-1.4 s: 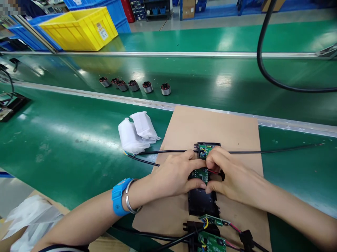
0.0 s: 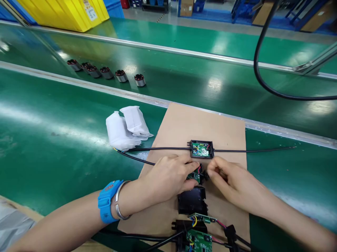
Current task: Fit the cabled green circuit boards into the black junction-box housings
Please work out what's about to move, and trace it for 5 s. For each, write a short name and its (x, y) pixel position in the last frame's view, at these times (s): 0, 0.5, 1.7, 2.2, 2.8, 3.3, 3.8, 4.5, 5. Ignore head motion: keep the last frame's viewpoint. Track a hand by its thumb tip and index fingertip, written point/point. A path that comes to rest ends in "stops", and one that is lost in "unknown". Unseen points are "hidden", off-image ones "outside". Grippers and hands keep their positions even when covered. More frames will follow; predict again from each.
cabled green circuit board: (194, 175) (195, 175) (195, 172) (194, 174) (190, 174) (188, 173) (185, 173) (190, 172) (191, 171)
black junction-box housing: (196, 177) (197, 176) (197, 176) (197, 177) (191, 175) (188, 175) (185, 175) (190, 174) (184, 174)
left hand: (194, 182)/(198, 166) (194, 182)/(198, 166) (191, 171)/(194, 167) (190, 174)/(194, 166) (187, 173)/(191, 161) (179, 178)/(182, 175) (179, 179)/(185, 165) (181, 177)/(181, 171) (176, 168)/(179, 170)
right hand: (210, 173)/(212, 178) (210, 174)/(214, 181) (213, 176)/(210, 181) (215, 178)/(210, 181) (209, 180)/(202, 174) (196, 178)/(194, 177) (190, 170)/(192, 177) (190, 172)/(189, 169) (186, 172)/(186, 178)

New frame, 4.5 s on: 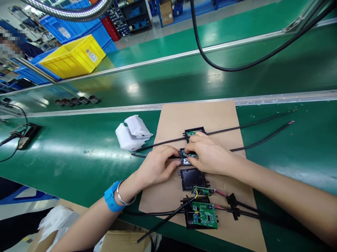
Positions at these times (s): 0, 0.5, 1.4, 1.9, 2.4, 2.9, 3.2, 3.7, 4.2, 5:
black junction-box housing: (189, 158) (184, 160) (194, 154) stops
cabled green circuit board: (203, 191) (203, 191) (207, 178) (203, 175) (201, 173) (197, 177) (197, 176) (204, 176) (199, 179) (202, 178)
black junction-box housing: (193, 179) (193, 179) (193, 179) (191, 181) (188, 179) (190, 180) (190, 181) (197, 177) (198, 179) (203, 179)
left hand: (179, 162)/(179, 157) (176, 156)/(179, 158) (181, 188)/(185, 184) (181, 182)/(181, 186) (175, 180)/(177, 182) (179, 181)/(180, 184) (177, 182)/(180, 184) (192, 187)/(194, 177) (188, 187)/(193, 173) (204, 184)/(204, 170)
right hand: (188, 157)/(188, 155) (185, 158)/(186, 163) (214, 182)/(203, 170) (212, 185)/(191, 182) (207, 186)/(186, 179) (205, 191)/(192, 185) (204, 192)/(194, 186) (214, 179)/(204, 172) (209, 181)/(201, 174) (217, 188)/(210, 175)

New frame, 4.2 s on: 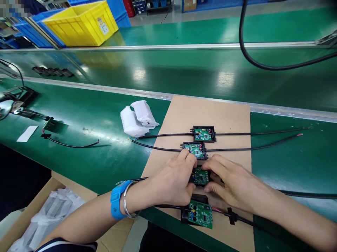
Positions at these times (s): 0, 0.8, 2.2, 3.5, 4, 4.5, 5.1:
cabled green circuit board: (200, 176) (203, 176) (206, 176) (194, 177) (194, 180) (196, 177) (196, 181)
black junction-box housing: (199, 177) (204, 178) (209, 177) (194, 178) (196, 178) (198, 178) (198, 182)
left hand: (189, 183)/(196, 170) (204, 182)/(206, 169) (205, 180)/(210, 164) (190, 187)/(194, 167) (194, 189)/(192, 171) (190, 183)/(192, 173) (193, 174)/(192, 173)
right hand: (210, 181)/(203, 173) (218, 189)/(214, 175) (219, 173)/(223, 183) (200, 178)/(199, 176) (199, 177)/(204, 178) (203, 178)/(203, 176) (204, 178)/(204, 176)

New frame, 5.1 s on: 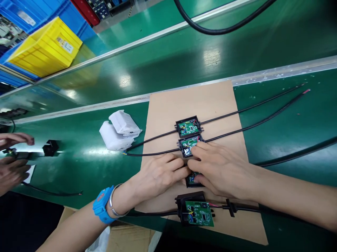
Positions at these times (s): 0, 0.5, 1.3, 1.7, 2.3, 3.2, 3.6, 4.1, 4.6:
cabled green circuit board: (193, 178) (197, 176) (196, 173) (194, 176) (198, 175) (198, 175) (198, 176) (197, 170) (197, 171)
black junction-box housing: (194, 180) (197, 178) (197, 174) (194, 177) (198, 177) (198, 176) (198, 176) (198, 171) (197, 171)
left hand: (185, 174)/(186, 172) (191, 182)/(189, 171) (191, 183)/(188, 172) (190, 181)/(189, 173) (189, 177)/(188, 172) (186, 176)/(194, 167) (182, 176)/(188, 174) (186, 197)/(193, 182) (179, 185)/(190, 173)
right hand: (198, 174)/(198, 173) (195, 175)/(194, 177) (205, 164)/(201, 162) (197, 165)/(193, 165) (202, 161)/(197, 165) (202, 164)/(199, 166) (203, 163)/(203, 167) (205, 193)/(200, 183) (231, 181)/(221, 171)

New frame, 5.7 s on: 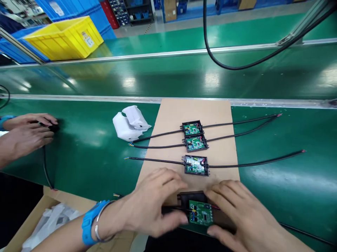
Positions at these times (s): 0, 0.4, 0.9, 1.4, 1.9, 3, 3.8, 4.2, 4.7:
cabled green circuit board: (201, 213) (205, 190) (205, 190) (205, 184) (204, 184) hidden (205, 190) (204, 190) (203, 192)
black junction-box housing: (191, 203) (196, 190) (197, 189) (196, 187) (197, 189) (191, 182) (202, 189) (202, 189) (203, 193)
left hand: (185, 213)/(189, 182) (183, 193)/(193, 177) (187, 202)/(189, 192) (182, 193)/(187, 187) (185, 198)/(192, 188) (183, 190)/(188, 187) (193, 199)/(195, 190) (193, 197)/(195, 188) (200, 199)/(206, 185)
right hand: (214, 216)/(207, 194) (221, 198)/(211, 185) (216, 202)/(195, 198) (217, 196)/(197, 189) (216, 199)/(199, 189) (193, 208)/(190, 197) (212, 192)/(203, 182) (216, 193)/(213, 192) (212, 196)/(209, 190)

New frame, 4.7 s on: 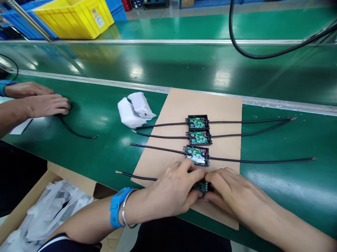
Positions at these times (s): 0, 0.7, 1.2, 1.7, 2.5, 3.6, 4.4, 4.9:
cabled green circuit board: (201, 186) (204, 183) (204, 183) (207, 179) (206, 175) (198, 178) (205, 173) (205, 171)
black junction-box housing: (201, 187) (206, 180) (207, 180) (209, 176) (209, 174) (199, 179) (206, 174) (205, 174)
left hand: (197, 191)/(205, 179) (204, 190)/(209, 174) (205, 188)/(207, 173) (207, 181)/(207, 169) (205, 179)/(203, 164) (201, 189)/(199, 168) (197, 196)/(206, 179) (194, 190)/(213, 177)
right hand: (210, 191)/(207, 185) (236, 192)/(231, 181) (224, 181)/(213, 177) (225, 176)/(215, 173) (221, 172)/(216, 173) (204, 173)/(205, 174) (228, 186)/(219, 175) (227, 189)/(216, 183)

